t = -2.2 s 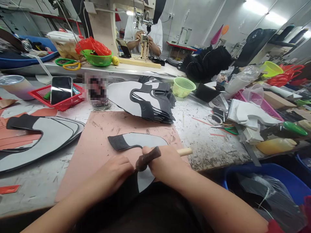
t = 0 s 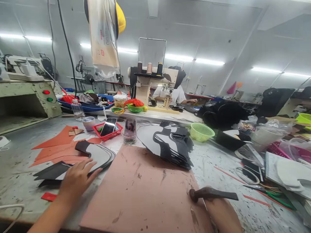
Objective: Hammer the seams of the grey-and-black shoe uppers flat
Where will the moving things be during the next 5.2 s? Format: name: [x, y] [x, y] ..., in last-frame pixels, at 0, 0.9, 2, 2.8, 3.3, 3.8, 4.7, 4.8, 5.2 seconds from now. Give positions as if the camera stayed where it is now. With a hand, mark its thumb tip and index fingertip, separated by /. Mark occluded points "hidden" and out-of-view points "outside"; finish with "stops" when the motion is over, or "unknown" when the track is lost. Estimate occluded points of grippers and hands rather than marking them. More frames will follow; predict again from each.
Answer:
hammer with wooden handle: [210, 195] [218, 207] [193, 196] [180, 204] [173, 204] [179, 189] [181, 193] [185, 186] [181, 198]
grey-and-black shoe upper: [97, 157] [104, 154] stops
grey-and-black shoe upper: [148, 135] [138, 196] [139, 192] [135, 196] [140, 222] outside outside outside outside
left hand: [100, 164]/[99, 161] [165, 230]/[165, 231] [167, 207]/[173, 216] [158, 209]/[162, 220] [153, 214]/[157, 220] [155, 206]/[156, 214] [156, 204]/[160, 212] [161, 205]/[164, 211] [156, 212]/[162, 220]
right hand: [206, 197]/[199, 195] [207, 206]/[199, 204] [191, 199]/[188, 200] [183, 205]/[179, 206] [174, 208]/[170, 209] [177, 195]/[173, 196] [180, 197]/[177, 197] [183, 193]/[179, 193] [181, 202]/[178, 203]

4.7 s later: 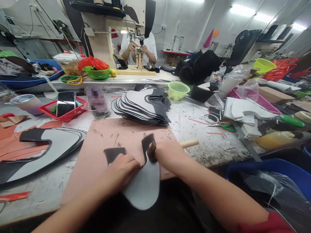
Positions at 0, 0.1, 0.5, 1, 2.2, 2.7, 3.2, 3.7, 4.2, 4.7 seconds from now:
hammer with wooden handle: [156, 150] [160, 143] [157, 153] [149, 160] [155, 155] [165, 148] [158, 154] [148, 157] [157, 146] [176, 139]
grey-and-black shoe upper: [144, 186] [153, 179] [155, 181] [150, 185] [147, 168] [156, 157] [154, 143] [156, 143] [151, 164] [37, 138]
left hand: [135, 166]/[140, 170] [140, 165]/[144, 168] [137, 171]/[143, 174] [130, 177]/[138, 180] [135, 167]/[143, 172] [143, 165]/[149, 168] [135, 170]/[142, 172] [121, 190]/[135, 181] [157, 188]/[162, 179] outside
right hand: [156, 153]/[154, 154] [158, 150]/[156, 150] [158, 156]/[155, 158] [151, 162]/[148, 166] [157, 158]/[153, 158] [163, 152]/[160, 152] [156, 157]/[153, 158] [144, 158]/[143, 162] [155, 147]/[151, 148] [174, 142]/[169, 142]

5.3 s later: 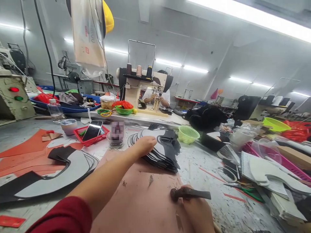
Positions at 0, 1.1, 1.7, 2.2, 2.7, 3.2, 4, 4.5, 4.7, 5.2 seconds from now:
hammer with wooden handle: [190, 194] [180, 205] [173, 197] [175, 193] [167, 200] [157, 207] [158, 197] [152, 203] [155, 199] [151, 201]
grey-and-black shoe upper: [153, 136] [121, 209] [122, 207] [121, 207] [120, 206] [118, 223] outside outside outside outside
left hand: [154, 147]/[153, 147] [153, 213]/[155, 214] [153, 211]/[157, 218] [149, 214]/[154, 220] [141, 218]/[147, 228] [132, 224]/outside [131, 218]/[138, 226] [124, 221]/[132, 231] [130, 220]/[132, 227] [125, 224]/[133, 229]
right hand: [188, 194]/[181, 192] [179, 205]/[174, 205] [170, 197]/[167, 200] [173, 198]/[169, 199] [166, 206]/[163, 209] [156, 212]/[155, 216] [158, 205]/[155, 208] [151, 213]/[148, 216] [156, 205]/[153, 207] [153, 207]/[150, 210]

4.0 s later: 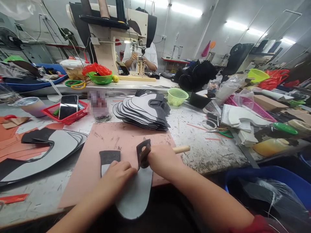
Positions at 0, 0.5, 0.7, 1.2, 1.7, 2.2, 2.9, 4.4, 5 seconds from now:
hammer with wooden handle: [149, 154] [144, 159] [146, 156] [143, 158] [137, 165] [152, 154] [147, 161] [180, 144] [178, 146]
grey-and-black shoe upper: [135, 194] [137, 191] [142, 184] [139, 183] [131, 189] [143, 150] [141, 148] [77, 152] [56, 147]
left hand: [128, 174]/[135, 177] [121, 177]/[130, 181] [126, 175]/[129, 179] [123, 179]/[131, 180] [118, 181]/[127, 184] [135, 171]/[139, 175] [122, 179]/[132, 181] [49, 165]/[67, 154] [103, 127]/[107, 127]
right hand: [149, 160]/[147, 162] [143, 166]/[142, 169] [147, 160]/[145, 162] [145, 162]/[143, 164] [138, 167]/[136, 169] [155, 157]/[151, 157] [146, 164]/[143, 164] [174, 147]/[172, 149] [175, 146]/[173, 147]

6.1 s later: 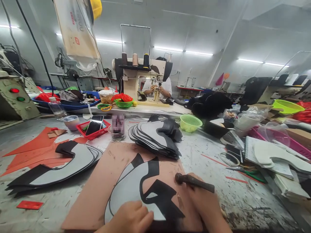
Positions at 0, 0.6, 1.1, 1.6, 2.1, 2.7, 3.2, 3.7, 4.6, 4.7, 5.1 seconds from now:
hammer with wooden handle: [194, 183] [172, 191] [176, 197] [183, 199] [186, 192] [185, 189] [178, 193] [168, 196] [166, 191] [164, 194] [162, 192]
grey-and-black shoe upper: [127, 191] [122, 139] [153, 129] stops
grey-and-black shoe upper: [124, 173] [131, 199] [131, 199] [138, 189] [141, 190] [138, 192] [136, 194] [132, 198] [141, 232] [140, 232] outside
left hand: [149, 215]/[153, 218] [113, 134]/[114, 134] [157, 150]/[161, 148] [159, 207]/[163, 209] [164, 204]/[169, 209] [158, 204]/[164, 210] [150, 206]/[158, 215] [145, 210]/[149, 219] [142, 203]/[146, 212] [140, 203]/[146, 212] [133, 205]/[142, 215]
right hand: [189, 181]/[185, 182] [167, 195]/[163, 194] [174, 199]/[169, 199] [183, 206]/[180, 201] [186, 196]/[184, 198] [184, 193]/[181, 194] [176, 196]/[174, 198] [167, 200]/[166, 201] [167, 196]/[165, 198] [165, 198]/[163, 199] [162, 198]/[159, 199]

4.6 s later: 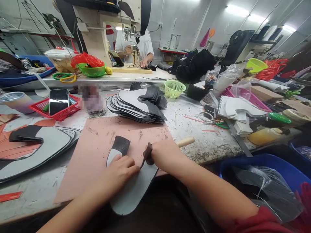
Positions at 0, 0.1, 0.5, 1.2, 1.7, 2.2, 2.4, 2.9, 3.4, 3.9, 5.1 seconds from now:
hammer with wooden handle: [152, 152] [150, 155] [148, 154] [150, 152] [143, 159] [156, 148] [157, 147] [154, 151] [146, 156] [138, 159] [176, 139]
grey-and-black shoe upper: [131, 190] [129, 190] [127, 191] [145, 178] [139, 180] [145, 142] [145, 141] [144, 141] [146, 141] [145, 143] [32, 144]
left hand: [131, 167]/[137, 172] [129, 167]/[136, 172] [122, 171]/[132, 175] [131, 168]/[136, 172] [123, 173]/[132, 176] [141, 163]/[144, 167] [138, 164]/[141, 169] [132, 168]/[138, 172] [123, 187]/[133, 179] [131, 196]/[140, 187] [52, 142]/[62, 138]
right hand: [153, 156]/[151, 158] [152, 157]/[150, 159] [148, 158]/[146, 160] [151, 153]/[148, 154] [142, 160]/[141, 162] [158, 150]/[156, 151] [157, 150]/[154, 150] [153, 156]/[150, 156] [145, 159]/[142, 161] [135, 162]/[134, 164] [172, 140]/[169, 140]

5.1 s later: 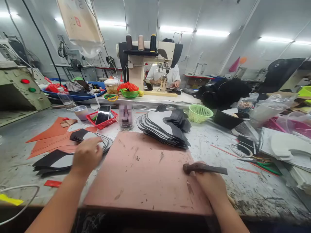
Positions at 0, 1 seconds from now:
hammer with wooden handle: [204, 169] [207, 175]
grey-and-black shoe upper: [158, 120] [148, 149]
left hand: [101, 144]/[106, 142] [166, 166]/[168, 168]
right hand: [199, 169]/[195, 168] [204, 175]/[197, 174]

